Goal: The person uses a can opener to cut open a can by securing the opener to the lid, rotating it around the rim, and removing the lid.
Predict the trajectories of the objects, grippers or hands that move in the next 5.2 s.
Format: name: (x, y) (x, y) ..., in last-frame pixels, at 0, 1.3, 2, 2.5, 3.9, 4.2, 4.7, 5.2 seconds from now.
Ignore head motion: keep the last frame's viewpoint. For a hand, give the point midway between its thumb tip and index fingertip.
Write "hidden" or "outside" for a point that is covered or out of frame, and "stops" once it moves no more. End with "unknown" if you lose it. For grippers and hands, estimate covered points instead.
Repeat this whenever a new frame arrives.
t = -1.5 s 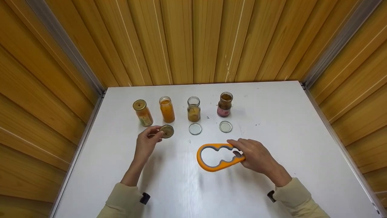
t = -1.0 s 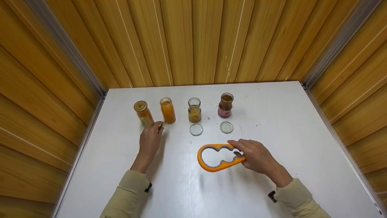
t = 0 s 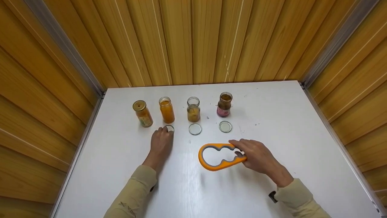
orange and gray jar opener: (222, 156) (228, 155) (231, 155) (232, 155) (239, 150) (241, 149) (242, 146) (241, 142)
labeled glass jar with orange contents: (144, 115) (144, 115) (144, 115) (143, 115) (135, 124) (135, 130) (147, 142) (173, 152)
gold metal jar lid: (139, 105) (139, 105) (139, 105) (139, 106) (130, 115) (130, 121) (143, 134) (171, 144)
left hand: (172, 134) (150, 127) (138, 116) (142, 112) (139, 120) (139, 126) (154, 140) (180, 150)
right hand: (236, 151) (243, 151) (246, 152) (247, 152) (253, 150) (256, 149) (256, 148) (257, 144)

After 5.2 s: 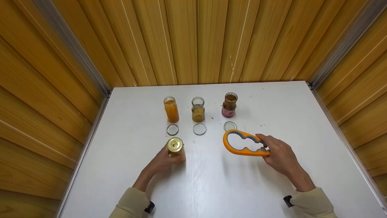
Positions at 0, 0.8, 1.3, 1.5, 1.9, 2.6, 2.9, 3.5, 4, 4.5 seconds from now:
orange and gray jar opener: (246, 144) (239, 139) (229, 142) (228, 142) (225, 144) (222, 144) stops
labeled glass jar with orange contents: (177, 152) (210, 157) (219, 154) (222, 154) (224, 154) stops
gold metal jar lid: (175, 144) (211, 148) (220, 145) (223, 145) stops
left hand: (184, 150) (218, 155) (228, 156) (230, 156) (232, 154) stops
right hand: (262, 146) (257, 143) (248, 143) (246, 143) (244, 144) (242, 146) (243, 147) (245, 150) (246, 150) (244, 155)

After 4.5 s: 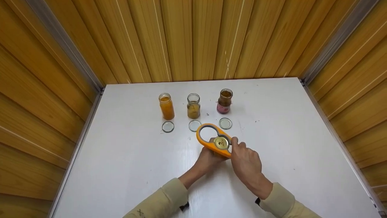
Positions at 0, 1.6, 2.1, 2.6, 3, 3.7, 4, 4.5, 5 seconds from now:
orange and gray jar opener: (215, 140) (215, 149) (215, 149) (215, 146) (221, 141) (228, 139) (230, 139) (233, 140) (233, 140)
labeled glass jar with orange contents: (220, 152) hidden (219, 153) (219, 153) (215, 153) (186, 154) (172, 153) (149, 141) (135, 124)
gold metal jar lid: (221, 143) (221, 146) (221, 146) (221, 142) (227, 138) (233, 138) (235, 139) stops
right hand: (240, 150) (235, 139) (229, 138) (229, 135) (234, 134) (244, 135) (247, 135) (250, 136) (251, 136)

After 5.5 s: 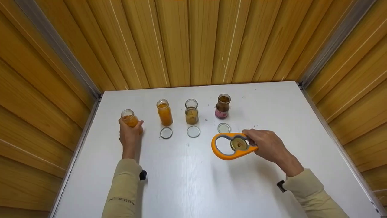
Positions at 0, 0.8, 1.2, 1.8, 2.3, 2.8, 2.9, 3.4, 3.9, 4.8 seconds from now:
orange and gray jar opener: (233, 145) (235, 144) (233, 145) (230, 145) (224, 148) (220, 153) (219, 154) (217, 155) (215, 157) (218, 154)
gold metal jar lid: (238, 145) (240, 144) (239, 144) (236, 144) (231, 146) (226, 151) (225, 151) (223, 153) (222, 154) (209, 158)
left hand: (135, 121) (134, 124) (136, 133) (171, 132) (204, 143) (219, 154) (220, 154) (222, 154) (223, 154) (210, 155)
right hand: (251, 142) (252, 142) (251, 141) (246, 140) (241, 142) (235, 147) stops

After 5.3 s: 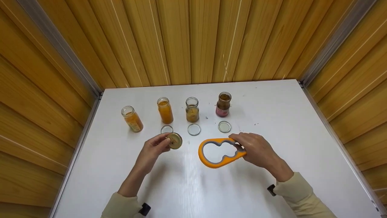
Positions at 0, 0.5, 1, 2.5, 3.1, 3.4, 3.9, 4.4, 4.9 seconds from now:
orange and gray jar opener: (221, 152) (224, 151) (224, 151) (228, 151) (232, 150) (235, 149) (243, 142) (254, 130) (264, 118)
gold metal jar lid: (174, 140) (146, 133) (132, 134) (135, 139) (135, 140) (135, 140) (134, 140) (134, 140) hidden
left hand: (174, 138) (144, 132) (130, 134) (137, 146) (138, 146) (136, 144) (136, 145) (139, 146) (147, 144)
right hand: (236, 146) (238, 146) (239, 146) (242, 148) (245, 148) (249, 147) (257, 145) (267, 138) (277, 130)

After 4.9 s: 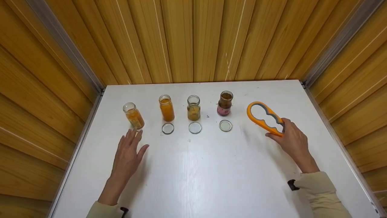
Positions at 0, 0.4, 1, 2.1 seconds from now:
left hand: (148, 141) (154, 140) (156, 142) unknown

